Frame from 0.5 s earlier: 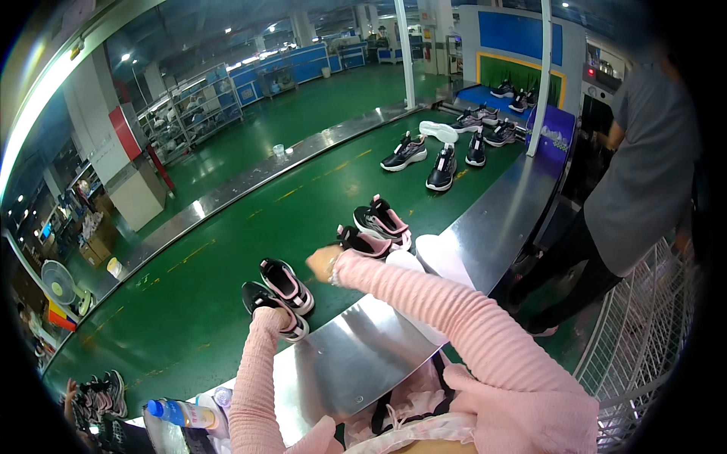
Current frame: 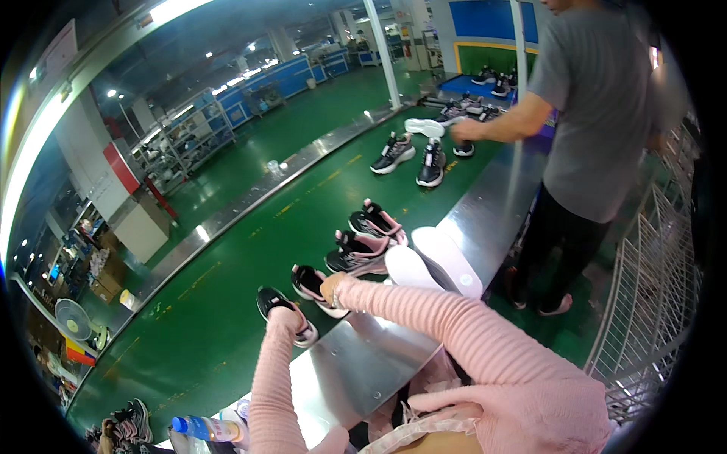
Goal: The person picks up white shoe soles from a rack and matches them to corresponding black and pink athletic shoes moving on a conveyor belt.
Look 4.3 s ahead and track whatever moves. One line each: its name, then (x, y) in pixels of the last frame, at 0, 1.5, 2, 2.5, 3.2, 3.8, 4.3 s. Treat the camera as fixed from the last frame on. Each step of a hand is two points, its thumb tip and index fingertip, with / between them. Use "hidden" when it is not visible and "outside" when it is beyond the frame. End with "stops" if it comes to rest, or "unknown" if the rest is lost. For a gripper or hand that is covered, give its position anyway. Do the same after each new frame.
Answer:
black and pink athletic shoe: (317, 291) (325, 292) (325, 292) (332, 295) (307, 288) (298, 296) (326, 295)
white insole: (446, 261) (457, 248) (388, 245) (333, 285) hidden hidden hidden
left hand: (271, 304)/(279, 303) (167, 448)/outside (251, 383)/(243, 373) (308, 288)/(296, 274) (297, 297)/(292, 279) (291, 307)/(286, 288) (333, 304)/(323, 295)
right hand: (333, 300)/(334, 298) (460, 263)/(465, 225) (409, 253)/(412, 251) (332, 289)/(333, 289) (310, 303)/(310, 299) (295, 311)/(287, 299) (373, 273)/(372, 266)

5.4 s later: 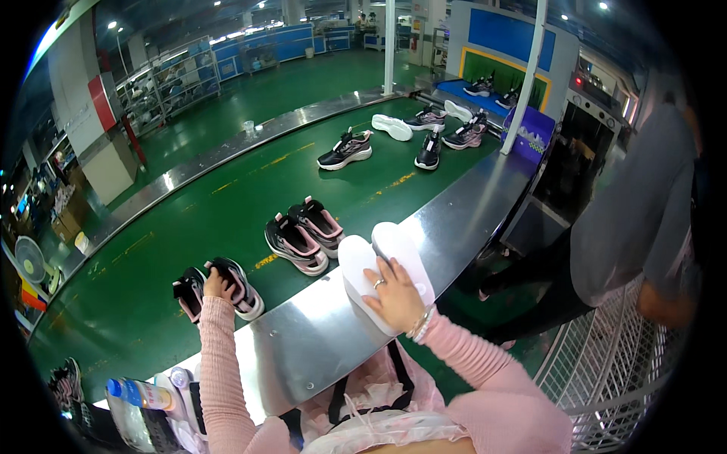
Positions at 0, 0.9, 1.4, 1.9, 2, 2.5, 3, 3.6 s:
black and pink athletic shoe: (296, 244) (296, 244) (296, 244) (291, 254) (296, 255) (281, 254) (271, 245) (286, 262)
white insole: (366, 278) (373, 271) (303, 236) hidden hidden hidden hidden hidden
left hand: (214, 266)/(223, 267) (114, 365)/(115, 368) (130, 404)/(122, 399) (279, 239)/(270, 232) (279, 240)/(272, 234) (270, 249)/(263, 241) (269, 249)/(265, 238) (281, 254)/(277, 255)
right hand: (368, 299)/(371, 272) (381, 295)/(388, 263) (331, 238)/(333, 235) (292, 250)/(293, 246) (303, 250)/(304, 246) (275, 260)/(281, 259) (267, 260)/(268, 255) (358, 315)/(358, 298)

